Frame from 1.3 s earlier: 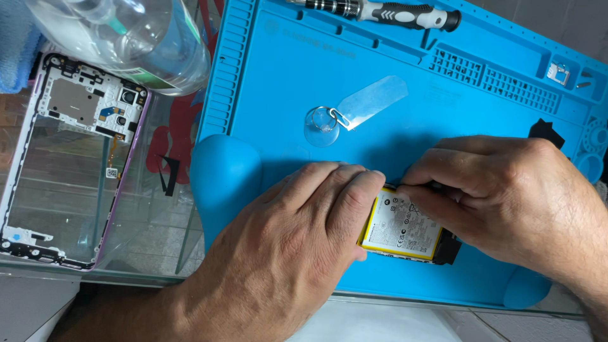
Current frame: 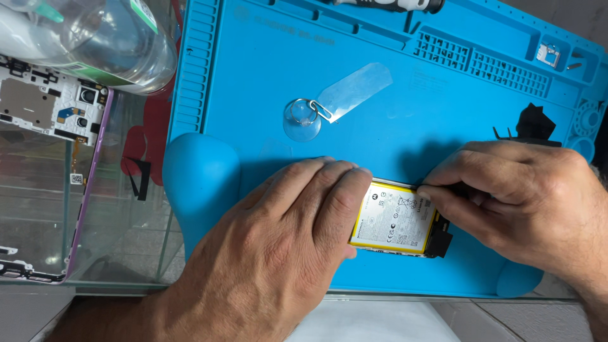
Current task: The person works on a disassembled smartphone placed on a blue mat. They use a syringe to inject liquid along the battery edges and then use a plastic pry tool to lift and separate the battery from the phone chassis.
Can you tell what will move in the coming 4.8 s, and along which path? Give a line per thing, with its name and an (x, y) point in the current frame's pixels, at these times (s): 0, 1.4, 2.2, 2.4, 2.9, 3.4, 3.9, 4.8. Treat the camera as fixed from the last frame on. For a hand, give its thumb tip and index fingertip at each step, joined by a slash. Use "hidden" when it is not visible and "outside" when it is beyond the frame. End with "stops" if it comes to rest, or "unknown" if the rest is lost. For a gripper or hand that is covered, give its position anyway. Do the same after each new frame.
thin curved gray pry shim: (414, 186) (394, 182) (386, 180) (384, 180) (379, 179) (391, 179) (404, 161) (404, 161)
thin dark pry shim: hidden hidden hidden hidden hidden hidden (526, 227) (498, 211)
left hand: (344, 254)/(361, 180) (349, 216)/(360, 180) (346, 211)/(359, 182) (348, 211)/(359, 182) (339, 212)/(355, 178) (341, 258)/(358, 178) (343, 253)/(383, 194) (353, 252)/(398, 189)
right hand: (426, 194)/(432, 189) (408, 191)/(415, 182) (388, 181)/(388, 178) (383, 179)/(386, 177) (391, 183)/(392, 182) (410, 174)/(389, 168) (529, 198)/(517, 181) (507, 228)/(526, 214)

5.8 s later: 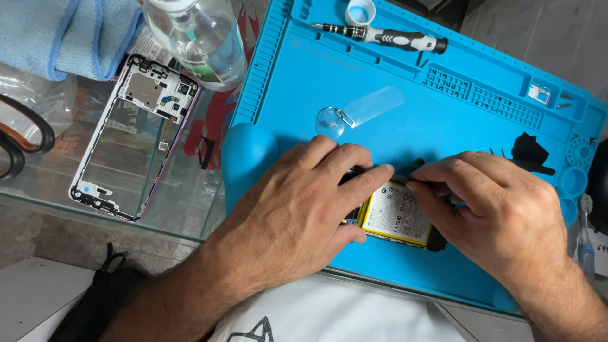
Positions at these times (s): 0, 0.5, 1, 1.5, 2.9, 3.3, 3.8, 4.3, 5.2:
thin dark pry shim: (404, 179) (398, 180) (394, 178) (393, 178) hidden hidden hidden hidden (417, 184)
left hand: (363, 241)/(387, 171) (364, 245)/(379, 150) (363, 246)/(380, 153) stops
right hand: (415, 182)/(422, 178) (399, 180)/(412, 178) (403, 179)/(408, 179) (402, 180)/(404, 175) (403, 175)/(406, 180) (405, 175)/(398, 174) (402, 185)/(397, 177) (406, 184)/(400, 178) (427, 186)/(424, 182)

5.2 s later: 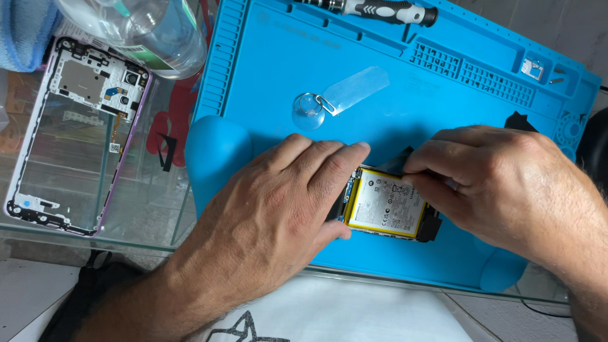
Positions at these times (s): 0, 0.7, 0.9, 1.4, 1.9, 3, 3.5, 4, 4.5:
thin dark pry shim: (403, 173) (441, 173) (448, 173) (446, 267) (445, 310) (467, 324) (486, 194) (431, 177) (419, 174)
left hand: (345, 234)/(361, 148) (349, 240)/(367, 149) (349, 246)/(367, 150) (481, 323)/(461, 271) (439, 294)/(411, 301) outside/(434, 336) (448, 313)/(467, 244) (370, 252)/(367, 178) (361, 245)/(371, 145)
right hand: (413, 175)/(410, 171) (458, 179)/(459, 168) (469, 174)/(463, 163) (461, 268)/(455, 242) (485, 292)/(464, 286) (495, 311)/(480, 301) (519, 203)/(490, 190) (443, 176)/(445, 177) (422, 178)/(431, 171)

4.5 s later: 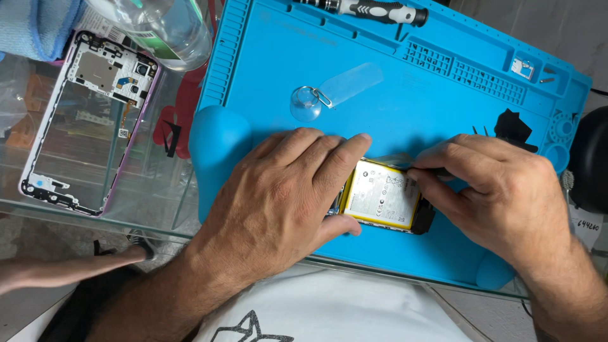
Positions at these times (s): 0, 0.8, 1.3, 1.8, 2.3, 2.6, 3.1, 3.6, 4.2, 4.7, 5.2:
thin curved gray pry shim: (396, 160) (402, 163) (399, 161) (410, 134) (408, 113) (401, 110) stops
thin dark pry shim: (410, 168) (417, 170) (423, 169) (423, 169) (425, 170) (420, 169) (409, 164) (403, 166) (390, 163) (373, 158) (369, 161)
left hand: (354, 235)/(362, 137) (398, 192)/(382, 160) (404, 152)/(392, 162) (423, 127)/(411, 130) (419, 119)/(434, 66) (362, 242)/(390, 142) (340, 235)/(364, 140) (342, 237)/(363, 138) (343, 234)/(364, 138) (339, 239)/(360, 136) (341, 236)/(357, 135)
right hand: (413, 172)/(422, 165) (407, 179)/(415, 164) (413, 174)/(415, 164) (415, 173)/(419, 163) (415, 175)/(418, 165) (417, 177)/(419, 161) (410, 173)/(412, 161) (398, 172)/(406, 163) (388, 168)/(393, 158) (388, 156)/(378, 149) (384, 164)/(376, 156)

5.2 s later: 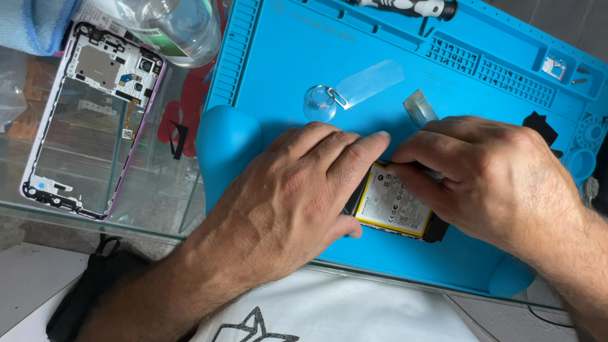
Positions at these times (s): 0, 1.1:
thin dark pry shim: (389, 163) (427, 176)
right hand: (404, 167)/(396, 158) (436, 182)/(436, 174)

